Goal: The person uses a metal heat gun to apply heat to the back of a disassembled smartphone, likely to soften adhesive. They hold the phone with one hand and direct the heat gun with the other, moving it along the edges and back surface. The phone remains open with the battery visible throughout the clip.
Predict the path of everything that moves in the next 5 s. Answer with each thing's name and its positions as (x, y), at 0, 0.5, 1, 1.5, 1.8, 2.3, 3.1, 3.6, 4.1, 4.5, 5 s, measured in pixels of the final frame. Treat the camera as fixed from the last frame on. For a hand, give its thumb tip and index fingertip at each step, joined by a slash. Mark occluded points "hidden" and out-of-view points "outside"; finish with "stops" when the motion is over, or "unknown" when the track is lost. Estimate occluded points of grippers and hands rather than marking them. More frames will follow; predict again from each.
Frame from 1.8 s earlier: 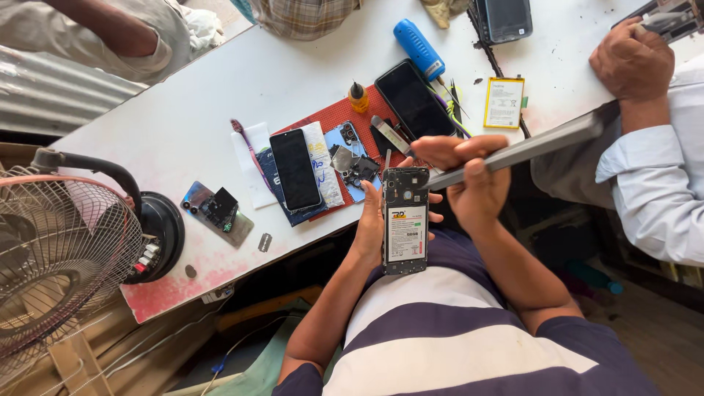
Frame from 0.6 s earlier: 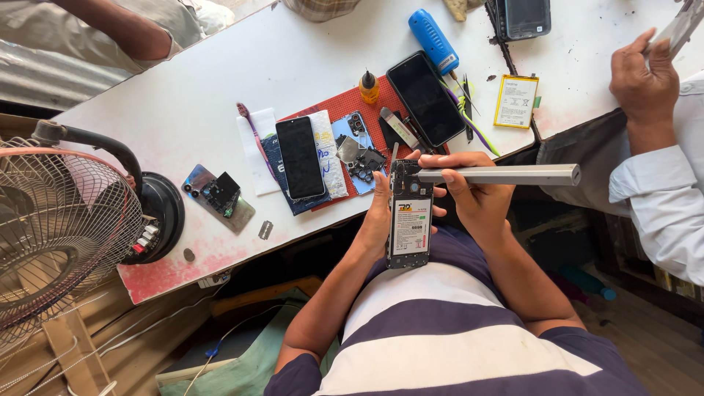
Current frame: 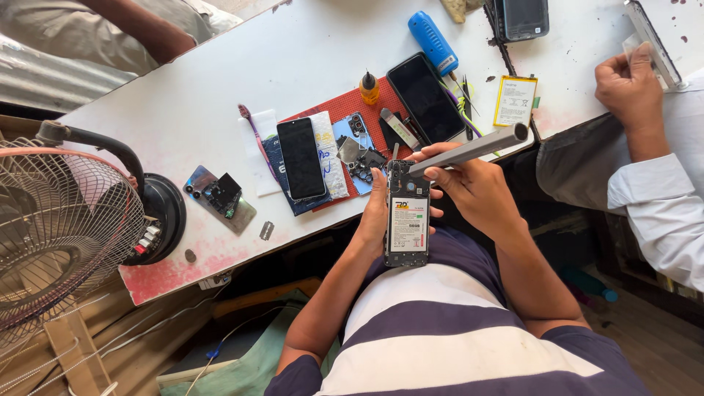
opened smartphone with exposed battery: (408, 215) (409, 214) (409, 215) (408, 215) (409, 215) (406, 213) (395, 199) (420, 204) (400, 210) (398, 210) (415, 213)
long silver pen-shaped tool: (465, 152) (473, 162) (475, 160) (475, 159) (477, 158) (502, 154) (530, 159) (466, 179) (568, 8) (589, 27) (493, 155)
left hand: (372, 173)/(423, 173) (374, 173)/(423, 170) (375, 173)/(423, 169) (375, 173)/(424, 170) (374, 175)/(419, 166) (371, 173)/(413, 158) (354, 162)/(412, 163) (395, 160)/(442, 174) (365, 176)/(419, 177) (353, 175)/(397, 154) (369, 176)/(409, 152)
right hand: (429, 169)/(422, 153) (436, 175)/(428, 160) (438, 172)/(429, 162) (438, 172)/(430, 162) (440, 171)/(432, 164) (462, 164)/(449, 153) (502, 165)/(482, 158) (459, 183)/(444, 179) outside (590, 20)/(547, 29) (458, 166)/(454, 144)

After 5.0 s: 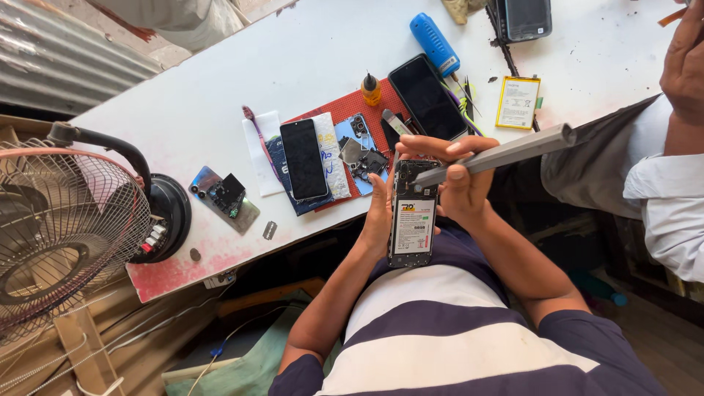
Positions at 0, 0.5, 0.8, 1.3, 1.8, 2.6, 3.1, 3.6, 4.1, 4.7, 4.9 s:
opened smartphone with exposed battery: (415, 216) (414, 217) (414, 217) (404, 211) (404, 214) (405, 212) (405, 213) (405, 213) (405, 213) (387, 201) (387, 200)
long silver pen-shaped tool: (493, 158) (480, 165) (477, 166) (476, 169) (465, 158) (472, 178) (472, 178) (472, 178) (475, 177) (510, 164) (505, 170)
left hand: (369, 178)/(410, 155) (372, 181)/(414, 158) (373, 180)/(415, 157) (366, 177)/(401, 149) (362, 170)/(413, 152) (370, 171)/(410, 151) (370, 173)/(408, 153) (370, 174)/(407, 152) (370, 172)/(409, 152) (343, 166)/(401, 159) (343, 164)/(401, 159)
right hand: (458, 169)/(454, 148) (445, 173)/(443, 156) (442, 173)/(442, 155) (430, 177)/(429, 172) (424, 177)/(424, 159) (431, 179)/(433, 167) (432, 179)/(434, 167) (431, 179)/(434, 167) (434, 178)/(435, 167) (478, 165)/(470, 156) (474, 172)/(469, 162)

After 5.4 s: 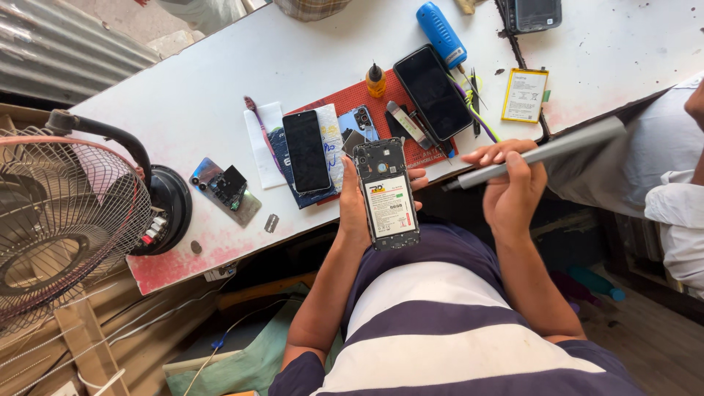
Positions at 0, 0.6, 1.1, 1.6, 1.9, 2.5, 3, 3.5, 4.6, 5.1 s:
opened smartphone with exposed battery: (387, 195) (396, 198) (378, 205) (410, 204) (412, 207) (393, 193) (397, 199) stops
long silver pen-shaped tool: (532, 156) (543, 114) outside (495, 166) (480, 171) (468, 161) (456, 158) (459, 164) stops
left hand: (342, 163)/(401, 155) (357, 163)/(412, 159) (335, 173)/(392, 168) (360, 165)/(422, 159) (366, 167)/(422, 159) (356, 175)/(372, 138) (352, 161)/(397, 140) (358, 161)/(401, 142) stops
right hand: (504, 156)/(492, 157) (529, 119)/(513, 104) outside (454, 161)/(471, 144) (439, 168)/(452, 152) (432, 175)/(456, 134) (425, 176)/(433, 141) (427, 174)/(431, 158) stops

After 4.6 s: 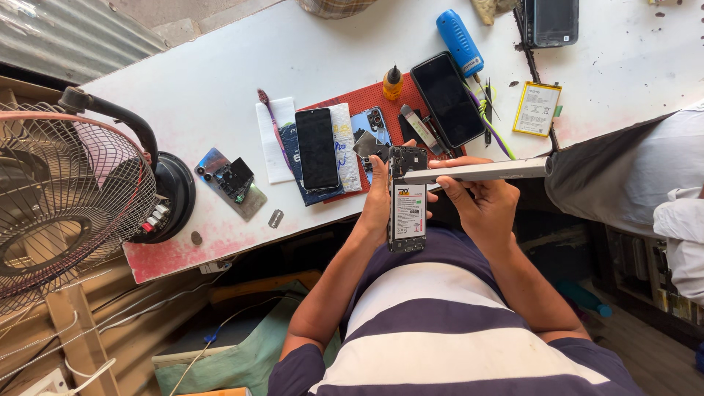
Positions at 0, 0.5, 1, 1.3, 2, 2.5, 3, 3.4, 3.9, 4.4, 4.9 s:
opened smartphone with exposed battery: (408, 200) (407, 201) (402, 199) (390, 193) (390, 198) (401, 207) (388, 204) (382, 208) (377, 210) (395, 205) (405, 200)
long silver pen-shaped tool: (475, 172) (475, 169) (499, 160) (515, 156) (482, 166) (450, 184) (542, 133) (589, 23) (623, 29) (497, 133) (504, 129)
left hand: (372, 160)/(413, 143) (371, 161)/(412, 143) (362, 161)/(405, 142) (340, 158)/(391, 135) (342, 161)/(404, 149) (374, 170)/(412, 156) (354, 169)/(402, 163) (343, 177)/(390, 169) (330, 182)/(365, 153) (349, 171)/(389, 144) (363, 158)/(404, 137)
right hand: (442, 176)/(447, 162) (443, 175)/(446, 161) (468, 165)/(472, 152) (488, 159)/(491, 146) (471, 161)/(457, 152) (441, 180)/(419, 174) (528, 128)/(507, 113) (573, 4)/(560, 8) (602, 24)/(597, 15) (503, 121)/(488, 108) (503, 131)/(506, 117)

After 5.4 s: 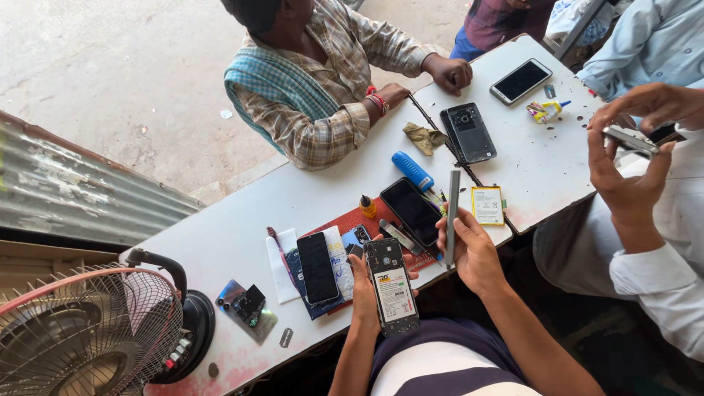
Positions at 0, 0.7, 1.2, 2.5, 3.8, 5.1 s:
opened smartphone with exposed battery: (391, 287) (395, 288) (394, 289) (406, 297) stops
long silver pen-shaped tool: (452, 218) (453, 221) (454, 221) (454, 242) stops
left hand: (350, 257)/(381, 235) (353, 260)/(384, 239) (353, 261)/(384, 240) (368, 266)/(403, 248) (376, 269)/(398, 245) (375, 268)/(398, 244)
right hand: (458, 221)/(448, 209) (455, 225)/(443, 206) (446, 230)/(449, 214) (428, 248)/(451, 231) stops

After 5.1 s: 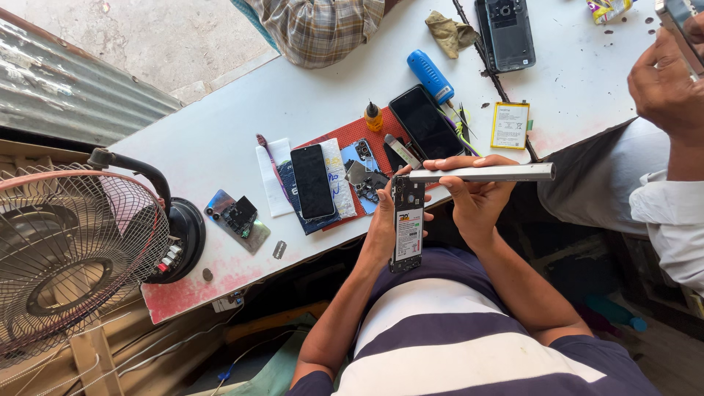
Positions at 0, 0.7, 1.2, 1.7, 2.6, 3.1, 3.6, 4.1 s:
opened smartphone with exposed battery: (407, 225) (403, 222) (384, 211) (386, 210) (388, 215) (382, 217) (391, 217) (392, 217)
long silver pen-shaped tool: (480, 174) (496, 171) (497, 182) (506, 180) (503, 164) (582, 69) (492, 159) (498, 167)
left hand: (380, 194)/(407, 168) (367, 190)/(401, 168) (337, 186)/(392, 170) (342, 184)/(397, 173) (351, 189)/(399, 181) (339, 193)/(389, 181) (348, 188)/(400, 177) (351, 188)/(399, 178)
right hand: (447, 176)/(478, 160) (462, 171)/(496, 156) (466, 189)/(496, 170) (480, 185)/(507, 166) (498, 151)/(476, 144) (565, 66)/(566, 50) (496, 156)/(484, 145) (501, 172)/(493, 150)

